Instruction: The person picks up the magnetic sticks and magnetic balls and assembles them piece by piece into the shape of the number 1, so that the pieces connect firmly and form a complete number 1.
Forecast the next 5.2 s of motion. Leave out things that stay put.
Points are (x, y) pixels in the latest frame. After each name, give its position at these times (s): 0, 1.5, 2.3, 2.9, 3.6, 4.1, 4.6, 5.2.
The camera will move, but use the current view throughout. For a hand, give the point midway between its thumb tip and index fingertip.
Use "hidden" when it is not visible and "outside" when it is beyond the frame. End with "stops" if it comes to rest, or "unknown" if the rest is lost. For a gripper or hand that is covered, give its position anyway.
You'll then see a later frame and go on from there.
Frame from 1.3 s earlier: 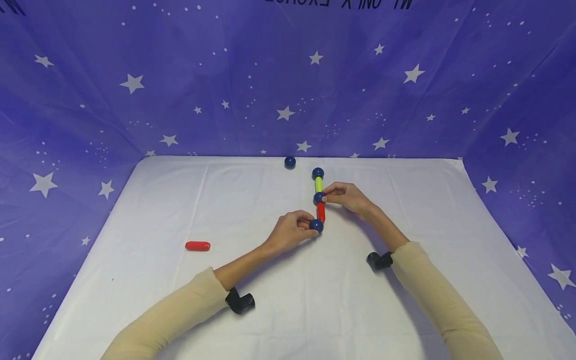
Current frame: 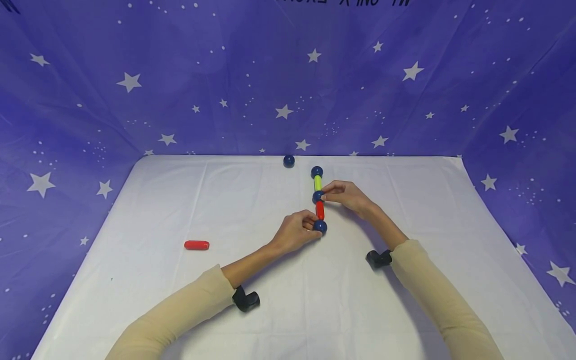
left hand: (319, 229) (320, 226) (319, 224) (301, 223) (254, 218) (207, 228) (194, 245) (196, 245)

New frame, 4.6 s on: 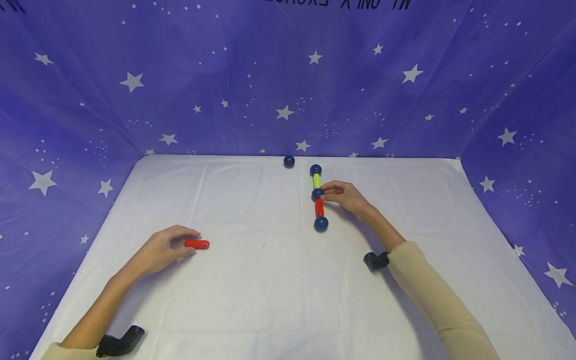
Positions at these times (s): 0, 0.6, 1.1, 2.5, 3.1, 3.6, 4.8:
red magnetic stick: (197, 244) (200, 241) (215, 237) (293, 243) (317, 243) (321, 241) (322, 241)
left hand: (194, 244) (196, 244) (211, 241) (293, 246) (317, 248) (322, 243) (322, 242)

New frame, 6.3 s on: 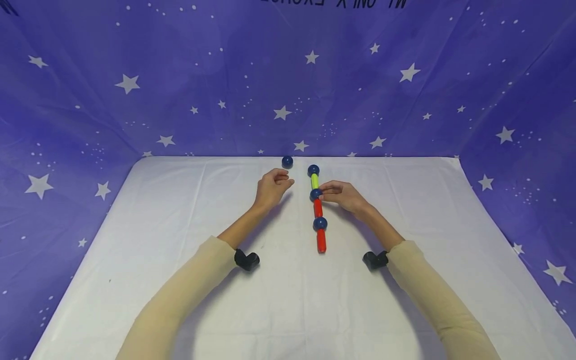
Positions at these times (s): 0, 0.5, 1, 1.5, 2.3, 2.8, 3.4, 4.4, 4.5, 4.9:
blue magnetic ball: (287, 161) (287, 161) (287, 161) (287, 161) (283, 178) (290, 195) (296, 214) (309, 237) (310, 239) (311, 244)
left hand: (289, 177) (282, 162) (284, 158) (287, 159) (283, 177) (290, 194) (297, 215) (310, 239) (310, 241) (312, 246)

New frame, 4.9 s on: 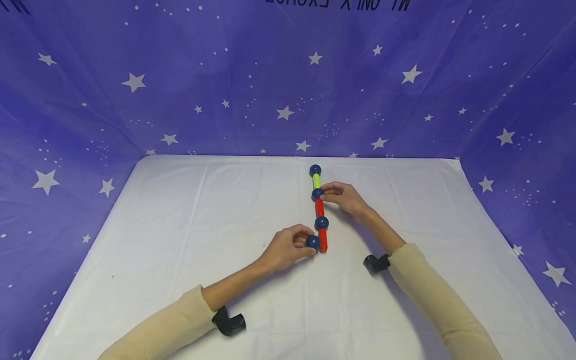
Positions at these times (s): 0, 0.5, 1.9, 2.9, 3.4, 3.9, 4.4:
blue magnetic ball: (312, 242) (316, 248) (320, 255) stops
left hand: (313, 245) (317, 251) (321, 258) stops
right hand: (319, 194) (324, 196) (324, 242) (324, 242) (324, 242) (327, 232) (325, 233)

